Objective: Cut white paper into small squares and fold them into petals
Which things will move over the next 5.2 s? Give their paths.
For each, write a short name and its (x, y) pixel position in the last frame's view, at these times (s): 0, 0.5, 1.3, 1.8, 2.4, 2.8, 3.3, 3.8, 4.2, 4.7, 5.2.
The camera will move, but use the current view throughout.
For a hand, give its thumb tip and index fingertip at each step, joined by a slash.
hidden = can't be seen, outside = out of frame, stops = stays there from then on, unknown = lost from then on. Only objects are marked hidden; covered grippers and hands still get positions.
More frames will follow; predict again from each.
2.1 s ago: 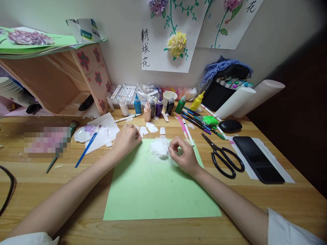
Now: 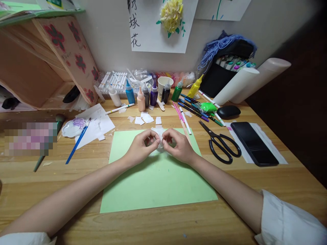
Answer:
small white paper square: (161, 142) (162, 140) (162, 141) (161, 141) (158, 137) (154, 133) (160, 139) (161, 138) (158, 135) stops
left hand: (161, 140)/(159, 142) (161, 140)/(159, 141) (161, 142)/(158, 141) (159, 142)/(158, 143) (153, 138)/(152, 139) (152, 133)/(151, 136) (159, 140)/(158, 142) (156, 140)/(154, 142) (150, 136)/(149, 135) (156, 138)/(156, 131) (155, 136)/(158, 138)
right hand: (163, 142)/(163, 142) (163, 140)/(164, 141) (163, 141)/(164, 142) (162, 141)/(164, 142) (166, 136)/(167, 137) (163, 141)/(163, 139) (162, 140)/(161, 142) (167, 135)/(167, 137) (170, 130)/(168, 133) (173, 128)/(175, 140) (166, 133)/(162, 128)

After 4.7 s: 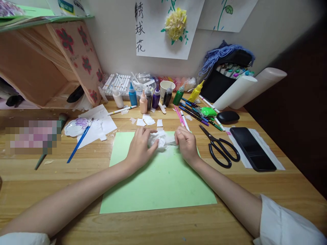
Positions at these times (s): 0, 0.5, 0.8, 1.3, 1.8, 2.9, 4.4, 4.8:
left hand: (157, 140)/(158, 134) (157, 138)/(160, 140) (160, 141)/(161, 148) (161, 138)/(160, 140) (161, 138)/(160, 141) (160, 139)/(158, 141) (161, 142)/(157, 140) (162, 144)/(160, 142)
right hand: (175, 131)/(177, 143) (168, 135)/(163, 130) (168, 133)/(166, 133) (166, 139)/(162, 138) (165, 140)/(161, 138) stops

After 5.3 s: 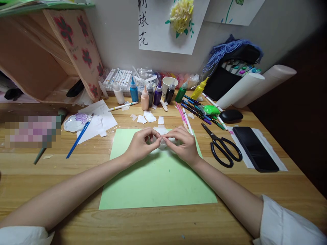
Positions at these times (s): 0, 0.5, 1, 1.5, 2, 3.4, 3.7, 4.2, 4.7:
right hand: (165, 139)/(162, 138) (165, 139)/(166, 141) (165, 139)/(165, 141) (166, 139)/(165, 141) (166, 140)/(168, 144) (166, 139)/(165, 142) stops

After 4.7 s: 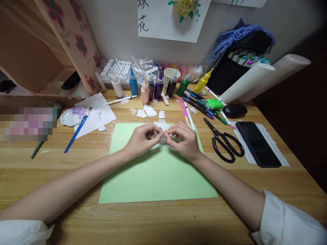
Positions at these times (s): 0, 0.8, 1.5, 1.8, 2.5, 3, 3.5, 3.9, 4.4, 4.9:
small white paper square: (150, 111) (150, 111) (150, 111) (150, 111) (150, 111) (150, 111) (154, 116) (164, 125) (164, 127) (164, 130)
left hand: (164, 134)/(163, 136) (163, 135)/(162, 136) (158, 135)/(159, 136) (156, 133)/(155, 136) (152, 123)/(156, 120) (150, 122)/(155, 120) (151, 121)/(156, 117) (162, 131)/(162, 129) (161, 130)/(161, 128) (162, 132)/(163, 133)
right hand: (166, 135)/(165, 137) (166, 135)/(164, 136) (176, 125)/(174, 127) (175, 125)/(172, 127) (170, 126)/(164, 122) (171, 126)/(164, 124) (170, 126)/(164, 125) (167, 129)/(166, 127) (167, 132)/(168, 133) (168, 132)/(163, 130)

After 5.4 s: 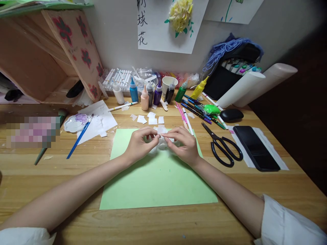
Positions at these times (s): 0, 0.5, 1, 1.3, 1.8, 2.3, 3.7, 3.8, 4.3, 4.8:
right hand: (166, 139)/(161, 137) (166, 138)/(165, 137) (167, 138)/(165, 138) (167, 138)/(166, 139) (165, 140)/(164, 140) (167, 138)/(165, 140) (167, 138)/(166, 137) (165, 141)/(165, 137) (164, 140)/(163, 136) (166, 136)/(169, 137)

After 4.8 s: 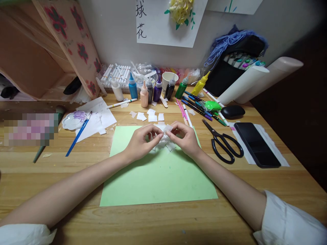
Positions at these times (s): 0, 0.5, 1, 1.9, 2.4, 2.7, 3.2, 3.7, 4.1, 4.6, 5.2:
left hand: (163, 135)/(162, 137) (162, 135)/(163, 137) (162, 135)/(161, 136) (162, 134)/(159, 136) (161, 133)/(159, 136) (160, 134)/(160, 136) (161, 133)/(160, 136) (162, 134)/(160, 133) (163, 136)/(167, 130) (164, 133)/(164, 134) (163, 133)/(164, 134)
right hand: (166, 133)/(169, 134) (166, 133)/(168, 134) (166, 132)/(168, 134) (168, 134)/(170, 131) (167, 134)/(168, 127) (166, 135)/(166, 128) (169, 131)/(168, 125) stops

